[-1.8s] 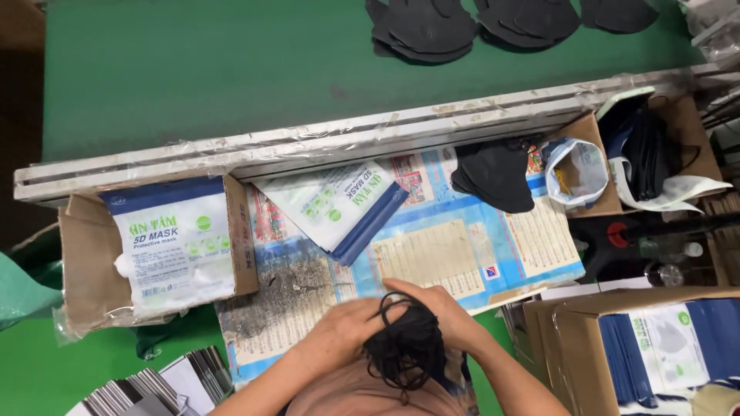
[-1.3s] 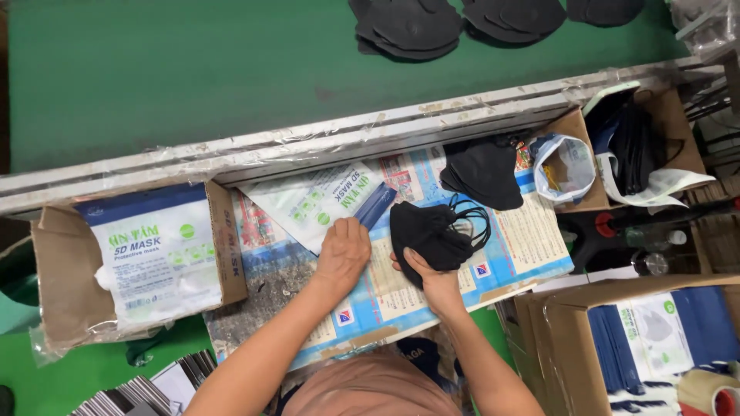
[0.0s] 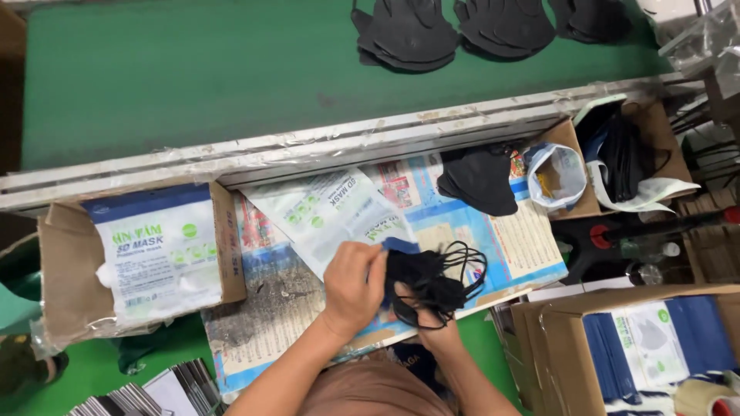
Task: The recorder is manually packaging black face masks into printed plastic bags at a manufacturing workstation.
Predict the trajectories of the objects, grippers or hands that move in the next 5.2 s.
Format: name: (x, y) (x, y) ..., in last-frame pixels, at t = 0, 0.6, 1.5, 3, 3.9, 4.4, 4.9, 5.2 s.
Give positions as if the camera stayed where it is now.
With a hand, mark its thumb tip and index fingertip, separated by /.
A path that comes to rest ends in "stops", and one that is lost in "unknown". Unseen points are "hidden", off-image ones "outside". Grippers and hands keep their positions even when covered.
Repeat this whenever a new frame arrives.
stack of black face masks: (407, 35) (407, 35) (407, 35) (407, 35) (346, 276) (371, 328) (425, 299) (411, 329)
white and blue printed mask bag: (353, 231) (380, 290) (414, 332) (102, 120) hidden hidden hidden hidden
left hand: (379, 249)/(375, 249) (415, 325)/(416, 312) (421, 334)/(418, 320) (69, 175)/(66, 177) (325, 288)/(310, 282) (354, 371)/(359, 315) (380, 358)/(396, 295) (400, 315)/(409, 290)
right hand: (401, 284)/(403, 270) (411, 323)/(416, 280) (426, 333)/(429, 326) (289, 134)/(307, 75) (360, 309)/(364, 251) (392, 317)/(389, 287) (433, 329)/(438, 299) (411, 309)/(406, 281)

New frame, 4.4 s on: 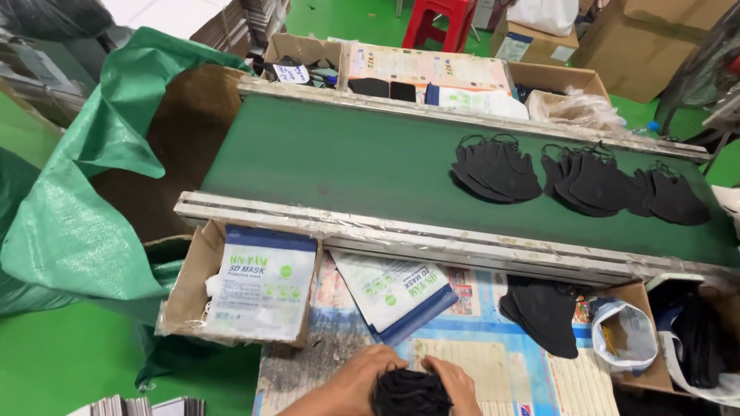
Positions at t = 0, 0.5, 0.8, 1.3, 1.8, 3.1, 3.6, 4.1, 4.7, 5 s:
stack of black face masks: (410, 393) (478, 369) (459, 390) (492, 337) (490, 344) hidden hidden hidden hidden hidden
stack of black face masks: (496, 171) (496, 171) (496, 171) (496, 171) (496, 171) (496, 171) (496, 171) (496, 171) (496, 171) (425, 155)
white and blue printed mask bag: (393, 295) (393, 295) (393, 295) (405, 282) (408, 288) (440, 405) outside outside (403, 365) (252, 180)
left hand: outside/(411, 366) (436, 394)/(456, 349) (452, 376)/(465, 353) (426, 312)/(430, 298) (428, 323)/(430, 318) outside (481, 404)/(479, 389) (465, 385)/(459, 374) (404, 299)/(383, 281) (216, 154)/(202, 154)
right hand: (430, 395)/(433, 364) (477, 408)/(487, 379) (459, 379)/(461, 350) (475, 352)/(477, 336) (469, 351)/(472, 338) (475, 414)/(467, 403) (490, 412)/(487, 409) outside/(478, 410) (470, 366)/(467, 360) (372, 179)/(394, 132)

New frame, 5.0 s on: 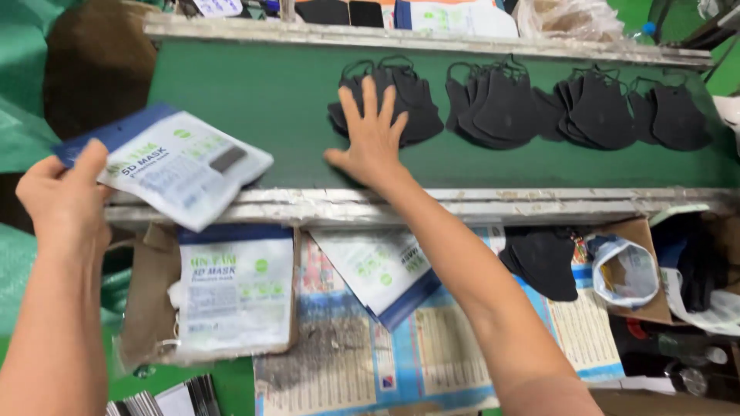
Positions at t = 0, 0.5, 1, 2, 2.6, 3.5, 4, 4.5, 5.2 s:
stack of black face masks: (387, 109) (356, 235) (418, 371) outside (432, 357) (480, 332) (464, 361) hidden hidden
white and blue printed mask bag: (173, 164) (150, 127) (150, 127) (150, 127) (150, 127) hidden hidden hidden hidden
white and blue printed mask bag: (379, 272) (379, 272) (379, 272) (379, 272) (383, 271) (416, 303) (430, 337) outside outside
left hand: (99, 148)/(81, 149) (349, 239)/(322, 205) (394, 401)/(395, 317) outside/(435, 397) (408, 314)/(408, 310) (433, 352)/(436, 345) (472, 383)/(467, 357) outside/(485, 412) (463, 405)/(454, 397)
right hand: (324, 152)/(344, 88) (383, 239)/(388, 205) (415, 400)/(419, 363) (422, 392)/(419, 356) (447, 362)/(449, 335) (444, 346)/(451, 329) (449, 374)/(451, 350) outside/(432, 400) outside/(468, 414)

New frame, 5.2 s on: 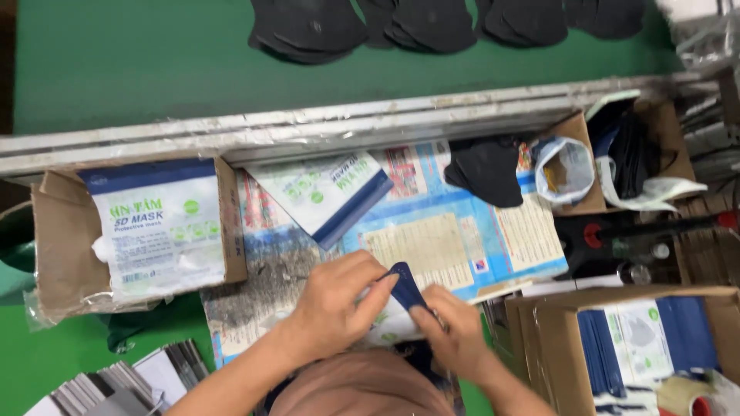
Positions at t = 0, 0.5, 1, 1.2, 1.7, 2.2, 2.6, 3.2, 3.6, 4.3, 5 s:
stack of black face masks: (309, 27) (309, 27) (309, 27) outside (332, 218) (378, 284) (402, 257) (417, 264) (407, 243) hidden hidden
white and blue printed mask bag: (387, 310) (363, 306) (63, 109) (24, 45) (24, 45) (24, 45) (24, 45) hidden hidden hidden hidden
white and blue printed mask bag: (324, 194) (324, 194) (324, 194) (324, 194) (324, 194) (324, 194) (322, 183) (324, 219) (333, 216) (358, 292) (396, 308)
left hand: (398, 287)/(391, 283) (367, 276)/(363, 271) outside (58, 193)/(50, 180) (324, 237)/(313, 213) (366, 287)/(367, 257) (352, 227)/(354, 207) (341, 258)/(350, 243) (360, 238)/(359, 232) (413, 322)/(416, 310) (404, 295)/(399, 284)
right hand: (412, 308)/(414, 304) (410, 322)/(413, 317) (256, 92)/(271, 27) (257, 31)/outside (356, 251)/(342, 189) (381, 284)/(378, 253) (404, 273)/(402, 241) (424, 267)/(425, 249) (391, 257)/(393, 239) (399, 305)/(396, 282) (406, 305)/(406, 295)

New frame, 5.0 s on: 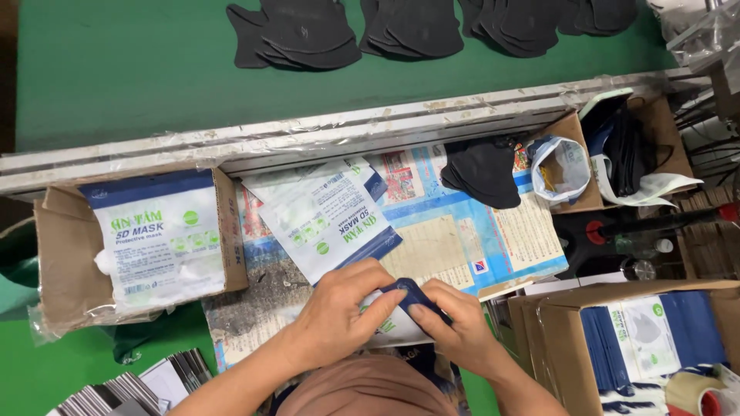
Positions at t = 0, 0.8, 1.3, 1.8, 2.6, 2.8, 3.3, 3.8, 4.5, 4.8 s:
stack of black face masks: (297, 34) (297, 34) (301, 2) (328, 198) (409, 333) (407, 317) (417, 258) (435, 278) hidden hidden
white and blue printed mask bag: (393, 314) (330, 270) outside outside hidden hidden hidden hidden hidden hidden
white and blue printed mask bag: (332, 225) (332, 225) (332, 225) (332, 225) (332, 225) (336, 216) (327, 211) (348, 251) (400, 323) (401, 322)
left hand: (402, 300)/(397, 290) (325, 235)/(318, 238) outside (329, 221)/(316, 201) (384, 322)/(404, 298) (368, 285)/(379, 263) (355, 259)/(355, 255) (387, 285)/(382, 275) (409, 310)/(407, 291) (405, 310)/(403, 302)
right hand: (405, 311)/(404, 300) (404, 282)/(401, 285) (255, 39)/outside (353, 235)/(346, 182) (405, 309)/(397, 270) (415, 307)/(409, 276) (396, 275)/(393, 251) (404, 287)/(398, 281) (431, 304)/(430, 290) (415, 314)/(413, 309)

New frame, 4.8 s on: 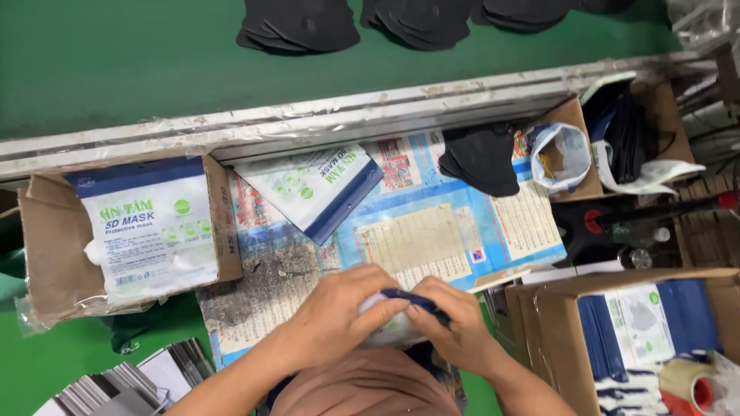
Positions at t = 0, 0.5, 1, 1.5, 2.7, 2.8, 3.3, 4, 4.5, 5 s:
stack of black face masks: (299, 22) (299, 22) (299, 22) (265, 13) (389, 286) (414, 247) (398, 281) (433, 264) (458, 259) (410, 254)
white and blue printed mask bag: (393, 318) (375, 320) (73, 124) outside hidden hidden hidden hidden hidden hidden
white and blue printed mask bag: (314, 188) (314, 188) (314, 188) (314, 188) (314, 188) (318, 193) (334, 209) (322, 206) (334, 215) (335, 219)
left hand: (398, 305)/(396, 297) (374, 292)/(368, 282) outside (180, 186)/(126, 143) (348, 265)/(352, 243) (340, 225)/(317, 181) (353, 269)/(351, 255) (359, 250)/(358, 244) (364, 268)/(366, 261) (358, 231)/(355, 232)
right hand: (409, 309)/(408, 304) (412, 321)/(414, 310) (281, 125)/(293, 69) (289, 37)/(269, 0) (397, 286)/(390, 258) (407, 270)/(409, 253) (406, 281)/(408, 253) (435, 281)/(441, 253) (437, 272)/(443, 249) (392, 268)/(390, 254)

